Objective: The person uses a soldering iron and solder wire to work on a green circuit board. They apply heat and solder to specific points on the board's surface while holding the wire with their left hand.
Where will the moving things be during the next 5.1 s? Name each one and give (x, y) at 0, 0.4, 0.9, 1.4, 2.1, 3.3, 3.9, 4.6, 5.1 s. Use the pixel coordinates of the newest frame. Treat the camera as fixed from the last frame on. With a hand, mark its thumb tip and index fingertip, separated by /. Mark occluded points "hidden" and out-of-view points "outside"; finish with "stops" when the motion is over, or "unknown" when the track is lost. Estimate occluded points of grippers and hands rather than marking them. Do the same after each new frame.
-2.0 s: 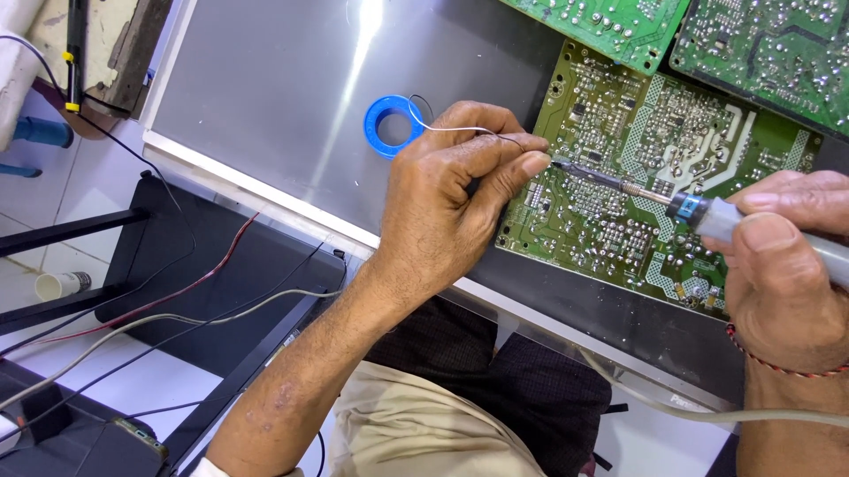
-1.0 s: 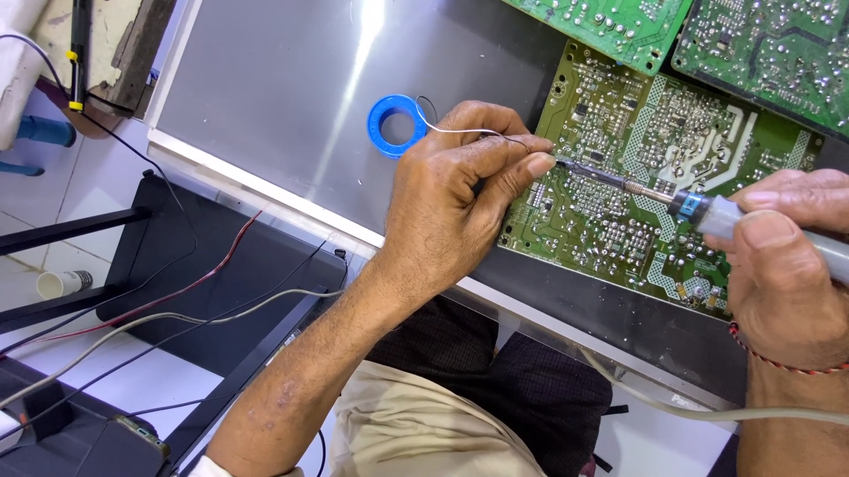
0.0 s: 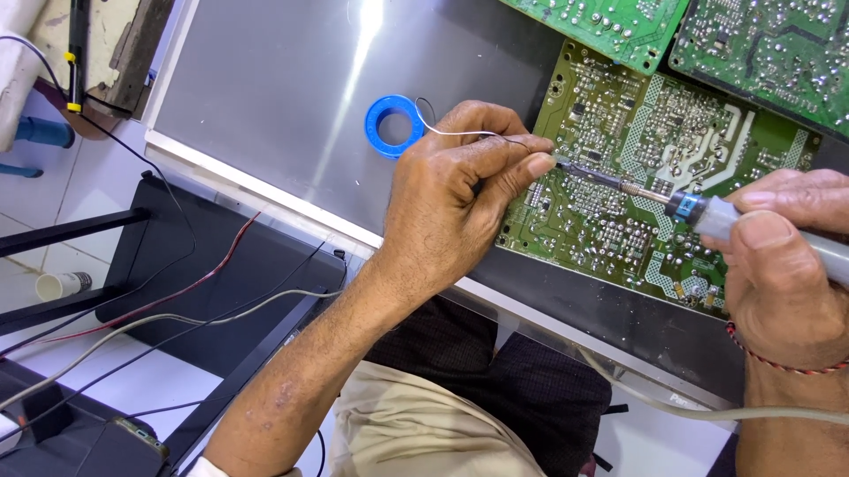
grey soldering iron: (710, 215) (711, 214) (718, 212) (731, 204) (720, 205) (718, 204) (791, 197) outside outside
thin silver solder wire: (474, 133) (473, 133) (458, 124) (469, 66) (486, 108) (494, 124) (475, 93) (453, 122) (478, 104)
left hand: (546, 161)/(552, 147) (547, 162)/(550, 147) (528, 146)/(534, 127) (531, 114)/(525, 62) (557, 133)/(553, 128) (567, 143)/(563, 129) (550, 115)/(547, 120) (507, 140)/(510, 148) (531, 121)/(530, 118)
right hand: (757, 224)/(765, 203) (759, 224)/(765, 206) (767, 221)/(778, 203) (780, 206)/(794, 194) (767, 202)/(790, 202) (753, 196)/(767, 202) (843, 190)/outside outside outside

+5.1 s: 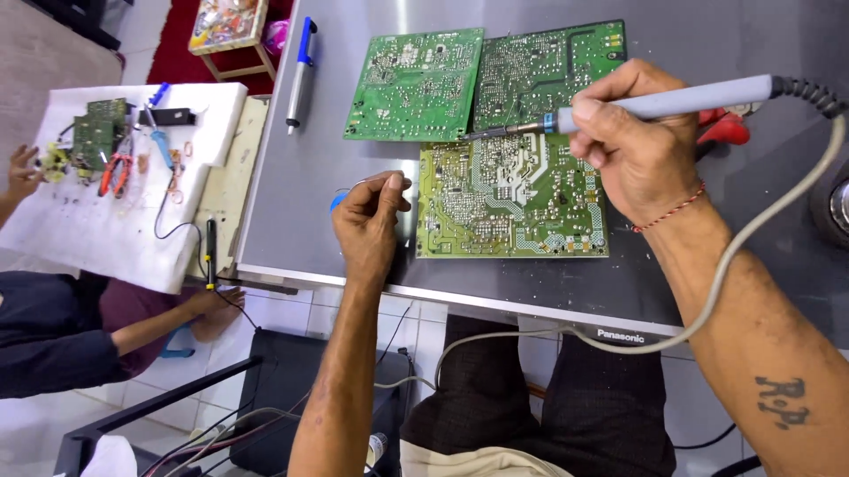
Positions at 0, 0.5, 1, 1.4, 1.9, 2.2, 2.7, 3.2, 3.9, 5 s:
grey soldering iron: (624, 110) (621, 116) (578, 129) (558, 133) (563, 137) (559, 128) (542, 136) (551, 134) (569, 135) (539, 138)
thin silver solder wire: (367, 182) (369, 177) (362, 180) (360, 176) (361, 173) (368, 169) (376, 171) (358, 169) (350, 167) (363, 176)
left hand: (396, 179)/(404, 179) (398, 177)/(408, 178) (392, 180)/(400, 179) (393, 176)/(402, 179) (393, 174)/(401, 176) (392, 170)/(398, 166) (403, 172)/(406, 165) (389, 166)/(396, 163) (377, 162)/(384, 157) (399, 172)/(402, 162)
right hand: (577, 104)/(583, 104) (583, 101)/(587, 113) (567, 116)/(568, 116) (548, 146)/(548, 123) (563, 112)/(568, 130) (566, 115)/(561, 112) (532, 151)/(529, 128) (562, 120)/(570, 120) (586, 134)/(585, 128) (545, 111)/(554, 117)

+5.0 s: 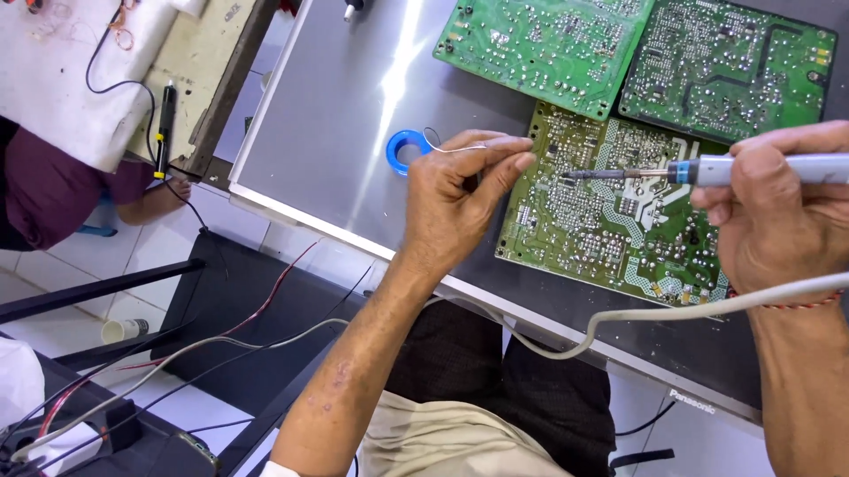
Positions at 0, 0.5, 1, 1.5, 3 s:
grey soldering iron: (716, 171) (712, 167) (699, 196) (690, 195) (690, 198)
thin silver solder wire: (470, 147) (476, 146) (488, 158) (492, 161) (494, 165)
left hand: (529, 162)/(531, 146) (533, 159)/(535, 148) (544, 172)/(546, 155) (548, 173)/(550, 159) (550, 179)/(551, 161)
right hand: (754, 143)/(748, 150) (713, 186)/(726, 142) (718, 176)/(728, 177) (702, 176)/(706, 180) (705, 183)/(705, 185)

